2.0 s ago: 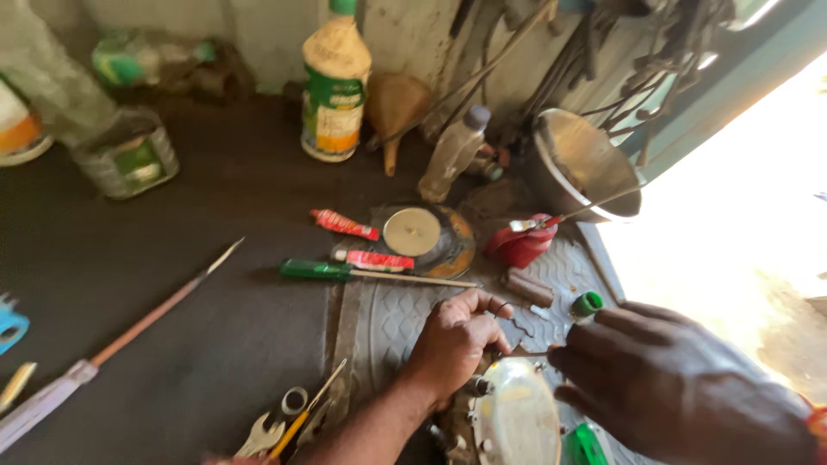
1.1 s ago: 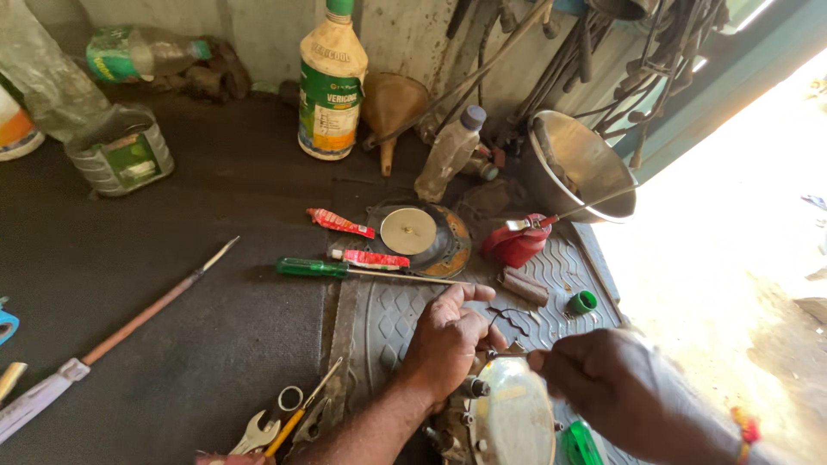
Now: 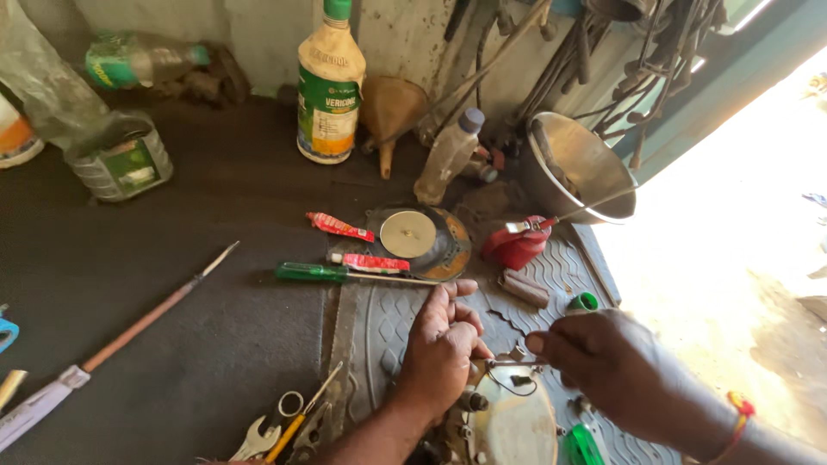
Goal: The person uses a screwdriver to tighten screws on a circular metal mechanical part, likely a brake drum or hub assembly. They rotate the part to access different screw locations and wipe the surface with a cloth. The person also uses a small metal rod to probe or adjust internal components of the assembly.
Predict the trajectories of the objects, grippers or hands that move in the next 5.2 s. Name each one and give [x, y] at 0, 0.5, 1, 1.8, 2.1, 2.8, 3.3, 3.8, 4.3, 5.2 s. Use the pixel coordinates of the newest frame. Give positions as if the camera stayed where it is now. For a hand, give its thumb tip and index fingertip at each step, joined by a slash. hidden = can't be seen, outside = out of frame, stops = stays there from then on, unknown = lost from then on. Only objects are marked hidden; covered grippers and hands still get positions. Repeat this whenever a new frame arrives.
round metal housing assembly: [507, 421] [503, 420] [513, 418] [507, 422] [506, 423] [508, 427] [510, 426] [508, 433] [507, 435] [506, 439]
L-shaped metal hex key: [519, 363] [514, 361] [547, 361] [594, 362] [581, 381] [566, 378] [563, 379] [579, 388] [572, 387] [573, 392]
left hand: [467, 331]/[473, 290] [469, 335]/[478, 295] [470, 328]/[478, 290] [488, 330]/[508, 321] [488, 334]/[508, 328] stops
right hand: [530, 339]/[553, 361] [563, 359]/[546, 335] [540, 379]/[578, 389] [615, 365]/[618, 357] [606, 399]/[607, 384] [603, 401]/[590, 380] [580, 381]/[581, 359] [603, 373]/[620, 387] [588, 392]/[613, 414] [589, 403]/[620, 419]

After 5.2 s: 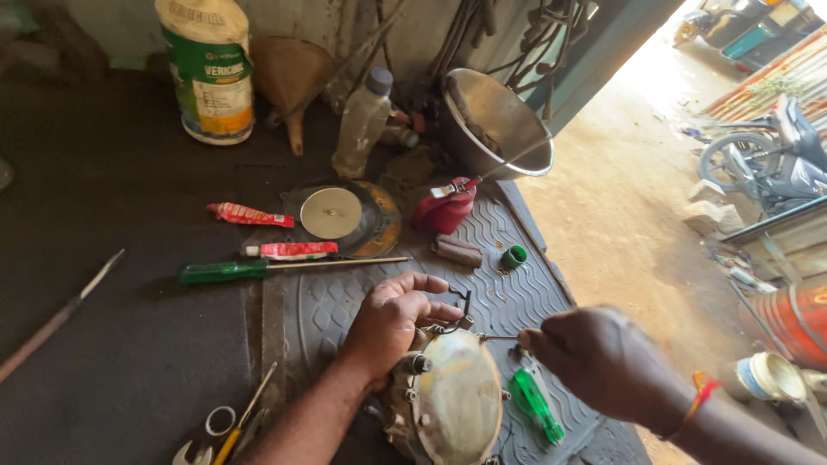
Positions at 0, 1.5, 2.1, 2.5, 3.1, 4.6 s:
short green-handled screwdriver: [535, 404] [573, 369] [504, 435] stops
right hand: [523, 345]/[551, 353] [575, 391]/[575, 389] [530, 352]/[537, 336] [527, 325]/[540, 315] [532, 347]/[540, 336] [531, 331]/[542, 315]

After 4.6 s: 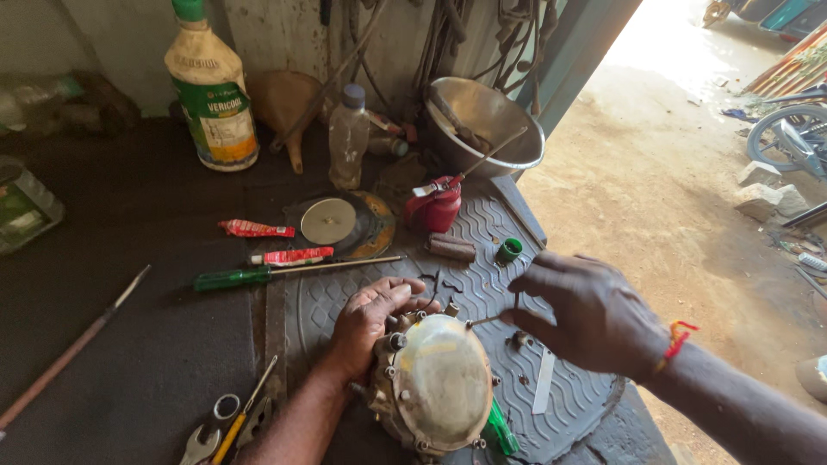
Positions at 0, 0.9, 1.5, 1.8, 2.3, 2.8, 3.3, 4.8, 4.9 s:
round metal housing assembly: [437, 382] [433, 379] [438, 377] [441, 360] [462, 358] [446, 333] [446, 333] [451, 328] [452, 326]
L-shaped metal hex key: [495, 318] [487, 316] [487, 319] [491, 316] [497, 312] [507, 350] [503, 351] [502, 379] [502, 376]
left hand: [400, 287]/[420, 287] [393, 297]/[409, 286] [394, 342]/[383, 304] [426, 350]/[411, 313] [457, 331]/[446, 302] [433, 284]/[420, 263] [437, 280]/[424, 259] [453, 267]/[439, 251] [452, 267]/[439, 251]
right hand: [505, 308]/[520, 293] [481, 287]/[507, 321] [482, 287]/[516, 320] [511, 282]/[519, 315] [522, 305]/[527, 337] [533, 352]/[551, 367] [526, 356]/[539, 358] [533, 385]/[538, 380] [531, 383]/[537, 378]

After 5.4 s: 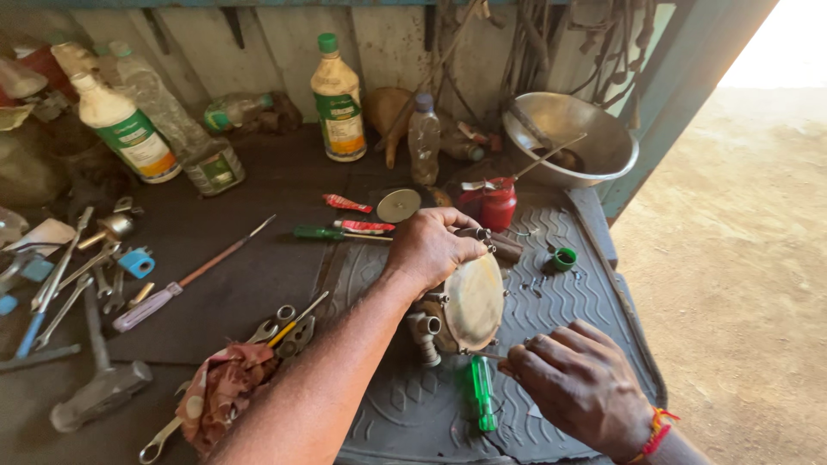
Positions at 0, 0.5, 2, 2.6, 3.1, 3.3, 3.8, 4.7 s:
L-shaped metal hex key: [495, 358] [491, 361] [509, 364] [503, 366] [510, 369] [515, 371] [508, 365] [505, 359]
left hand: [483, 251]/[477, 234] [493, 254]/[484, 233] [495, 255]/[486, 235] [498, 256]/[487, 234] [501, 259]/[490, 238] [501, 257]/[490, 237] [506, 255]/[496, 237] [508, 254]/[495, 235]
right hand: [507, 371]/[516, 361] [500, 364]/[519, 375] [529, 388]/[547, 372] [515, 373]/[534, 408] [523, 347]/[532, 365] [520, 389]/[549, 381] [509, 394]/[543, 386] [521, 376]/[549, 408]

